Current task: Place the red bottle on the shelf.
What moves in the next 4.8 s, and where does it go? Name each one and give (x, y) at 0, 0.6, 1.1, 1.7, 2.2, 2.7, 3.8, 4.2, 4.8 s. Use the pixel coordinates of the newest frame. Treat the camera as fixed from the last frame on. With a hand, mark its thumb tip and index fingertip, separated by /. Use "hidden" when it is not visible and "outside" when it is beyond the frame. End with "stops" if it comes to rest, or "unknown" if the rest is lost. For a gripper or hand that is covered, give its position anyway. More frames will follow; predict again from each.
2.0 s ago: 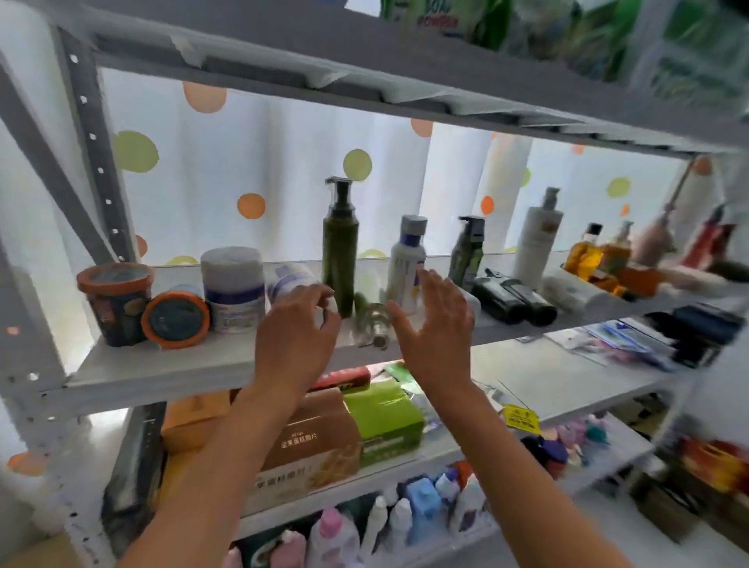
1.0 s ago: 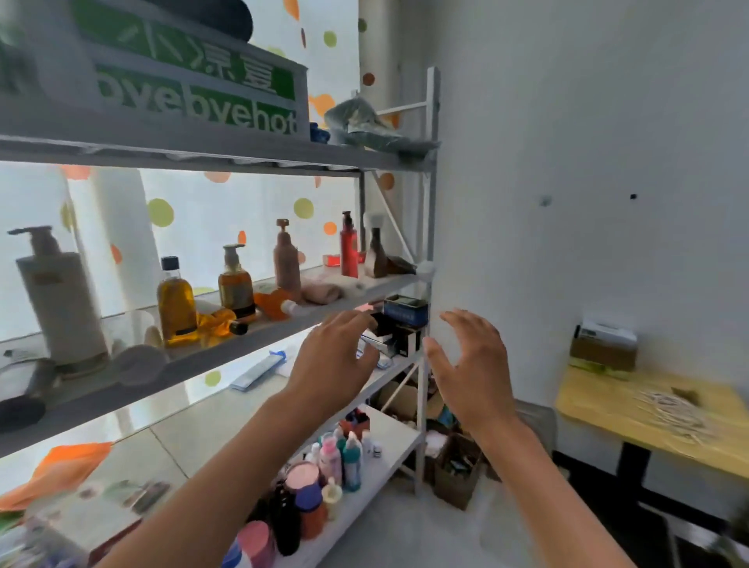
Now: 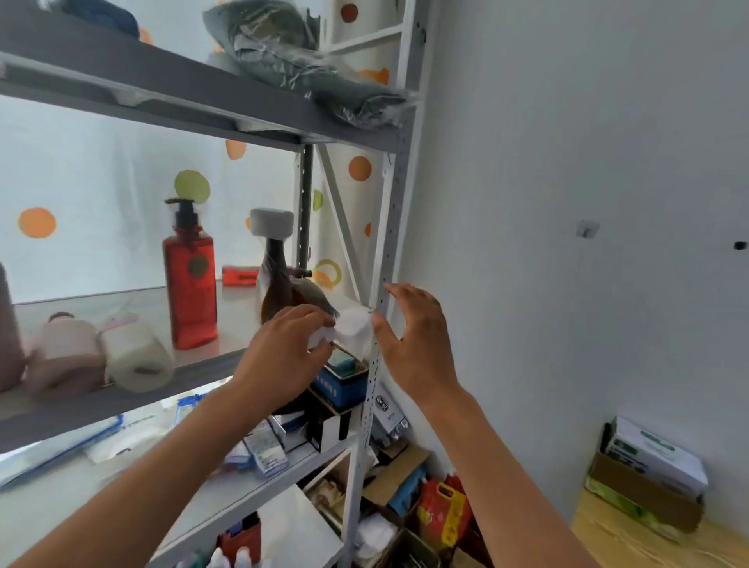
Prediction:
red pump bottle: (241, 276) (241, 276) (269, 275) (254, 279) (261, 277) (318, 236) (259, 267) (248, 311) (265, 341)
left hand: (328, 339)/(336, 324) (274, 288)/(274, 269) (285, 306)/(256, 283) (277, 306)/(266, 290) (273, 313)/(268, 301) (273, 322)/(266, 314) (187, 337)/(172, 326) (173, 358)/(159, 342) outside
right hand: (374, 314)/(385, 286) (318, 250)/(320, 234) (292, 254)/(295, 247) (273, 279)/(277, 261) (277, 284)/(288, 277) (317, 244)/(334, 254) (244, 285)/(275, 287) (229, 320)/(264, 310) (80, 440)/(86, 405)

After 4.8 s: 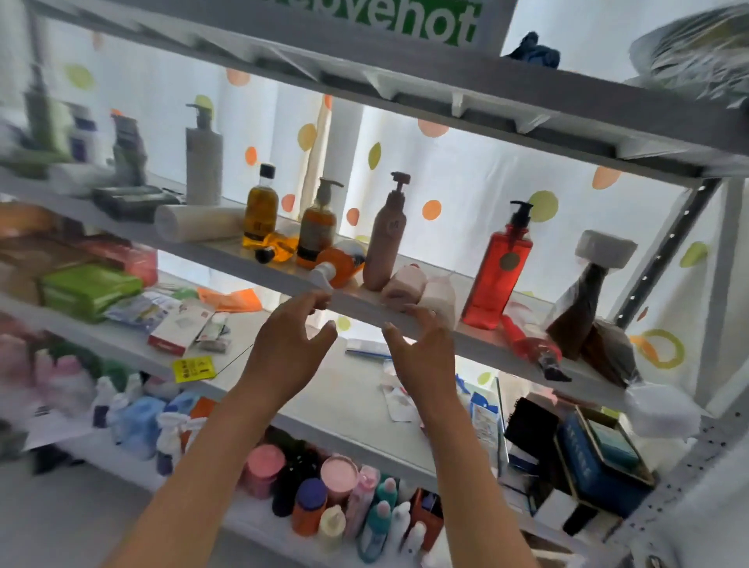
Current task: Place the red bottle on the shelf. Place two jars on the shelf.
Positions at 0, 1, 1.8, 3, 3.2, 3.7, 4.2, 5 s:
left hand: (330, 321)/(332, 296) outside outside outside outside outside outside outside
right hand: (385, 325)/(398, 310) outside outside outside outside outside outside outside

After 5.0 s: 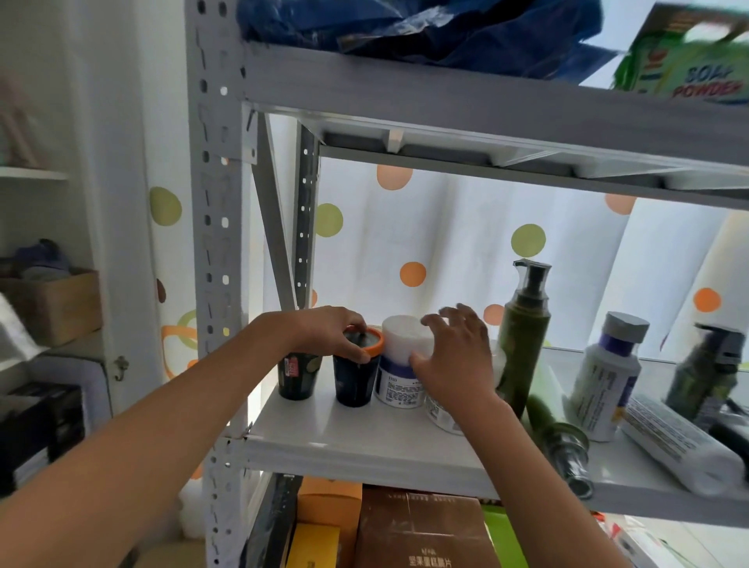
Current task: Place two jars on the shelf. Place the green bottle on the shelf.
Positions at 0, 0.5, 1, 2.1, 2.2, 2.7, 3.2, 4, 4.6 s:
white jar with purple band: (451, 404) (434, 374) (434, 374) (456, 373) (458, 373) (463, 367) stops
light green pump bottle: (557, 431) (557, 431) (557, 431) (557, 431) (557, 431) (557, 431) (556, 436) (575, 359) (567, 363)
tall dark green pump bottle: (522, 340) (522, 340) (522, 340) (522, 340) (522, 340) (522, 340) (522, 350) (524, 352) (525, 356)
left hand: (370, 359)/(368, 334) (320, 364)/(334, 328) (401, 349)/(398, 294) (430, 361)/(421, 338) (435, 362)/(423, 335) (534, 331)/(511, 294) (552, 337)/(525, 311) (553, 342)/(535, 316) (555, 343)/(524, 322)
right hand: (413, 350)/(424, 317) (344, 363)/(348, 344) (420, 349)/(429, 319) (443, 358)/(457, 319) (448, 361)/(463, 316) (559, 447)/(568, 412) (569, 496)/(561, 441) (599, 300)/(608, 290) (581, 286)/(583, 271)

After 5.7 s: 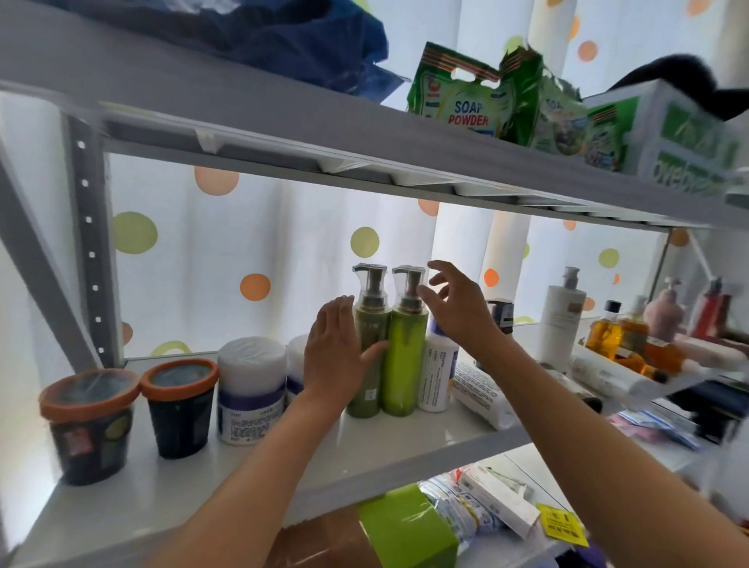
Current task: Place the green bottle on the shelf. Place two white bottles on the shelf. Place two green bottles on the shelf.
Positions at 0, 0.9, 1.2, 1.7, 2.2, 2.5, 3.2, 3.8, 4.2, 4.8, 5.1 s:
white bottle with purple collar: (438, 368) (470, 355) (471, 363) (465, 362) (450, 365) (448, 363) (441, 363) (442, 370) stops
white bottle with purple collar: (482, 395) (487, 391) (482, 391) (472, 370) (476, 356) (473, 354) (465, 355) (464, 362) stops
small green labelled pump bottle: (500, 319) (500, 319) (500, 319) (500, 319) (500, 319) (500, 319) (500, 319) (500, 319) (500, 354) stops
left hand: (386, 342)/(349, 300) (487, 362)/(478, 339) (476, 324)/(469, 303) (468, 308)/(466, 326) (457, 306)/(458, 302) (456, 305)/(458, 304) (453, 309)/(454, 305) (500, 301)/(503, 284) (528, 312)/(512, 293) (517, 319)/(504, 307) (515, 314)/(500, 305)
right hand: (419, 284)/(427, 264) (479, 387)/(497, 385) (469, 387)/(483, 388) (466, 377)/(481, 385) (469, 379)/(493, 375) (461, 382)/(488, 376) (470, 377)/(479, 372) (506, 379)/(502, 373) (516, 372)/(528, 367) (509, 379)/(522, 377) (515, 369)/(524, 366)

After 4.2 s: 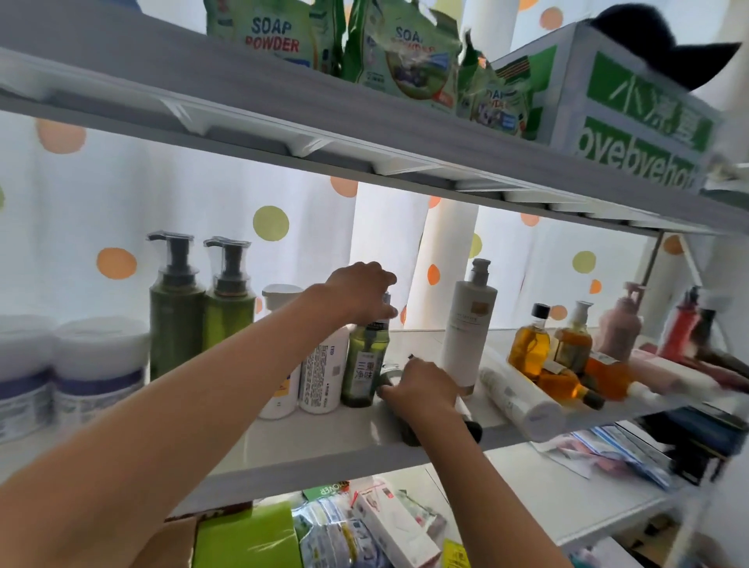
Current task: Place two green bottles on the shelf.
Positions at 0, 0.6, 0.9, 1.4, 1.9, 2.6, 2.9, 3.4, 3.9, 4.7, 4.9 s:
small dark green labelled pump bottle: (406, 412) (406, 411) (404, 403) (419, 344) (409, 347) (411, 349) (415, 359) stops
small green labelled pump bottle: (465, 418) (465, 418) (465, 418) (465, 418) (465, 418) (465, 418) (427, 380) (434, 374) (432, 349) stops
left hand: (394, 307)/(389, 283) (393, 316)/(380, 301) (392, 310)/(377, 298) (403, 301)/(384, 296) (397, 305)/(377, 294) (407, 315)/(386, 274) (440, 307)/(425, 270) (426, 301)/(422, 292) (427, 303)/(422, 289) stops
right hand: (383, 382)/(405, 376) (381, 389)/(400, 388) (390, 378)/(408, 376) (394, 352)/(443, 327) (389, 366)/(434, 326) (399, 383)/(432, 324) (442, 375)/(456, 356) (437, 390)/(461, 385) (429, 361)/(443, 351) (432, 378)/(454, 361) (434, 377)/(455, 358)

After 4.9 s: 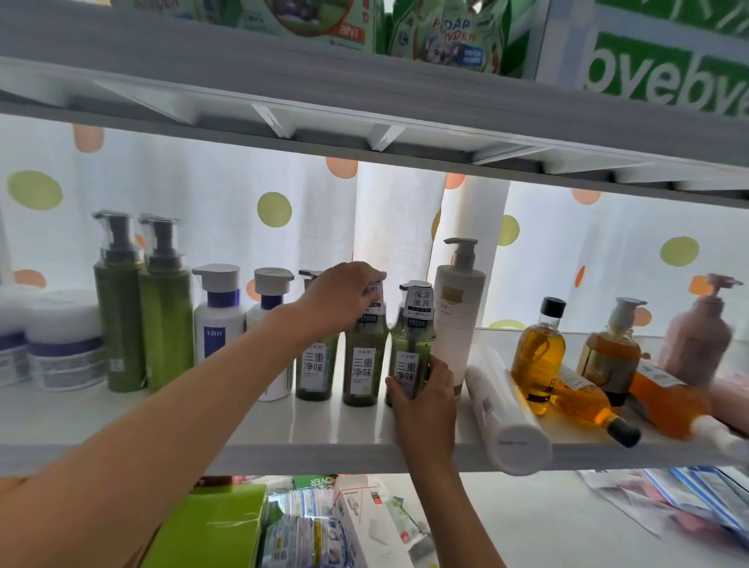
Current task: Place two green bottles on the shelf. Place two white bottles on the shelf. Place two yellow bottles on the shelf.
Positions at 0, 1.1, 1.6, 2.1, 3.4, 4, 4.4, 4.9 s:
small dark green labelled pump bottle: (364, 351) (386, 349) stops
tall white pump bottle with gold label: (456, 316) (456, 316) (457, 325) (463, 327) (496, 330) (500, 331) (552, 330) (552, 330)
tall white pump bottle: (507, 411) (499, 399) (508, 383) (511, 336) (510, 330) (503, 327) (513, 316) (513, 316)
left hand: (378, 288)/(384, 269) (492, 255)/(481, 205) (476, 284)/(463, 243) (478, 289)/(463, 244) (492, 290)/(473, 245) (489, 289)/(473, 242) (529, 277)/(523, 231) (570, 318)/(577, 304)
right hand: (391, 376)/(422, 357) (471, 400)/(505, 390) (478, 398)/(509, 376) (481, 367)/(523, 338) (485, 381)/(519, 369) (489, 382)/(507, 359) (543, 392)/(554, 377) (597, 430)/(605, 428)

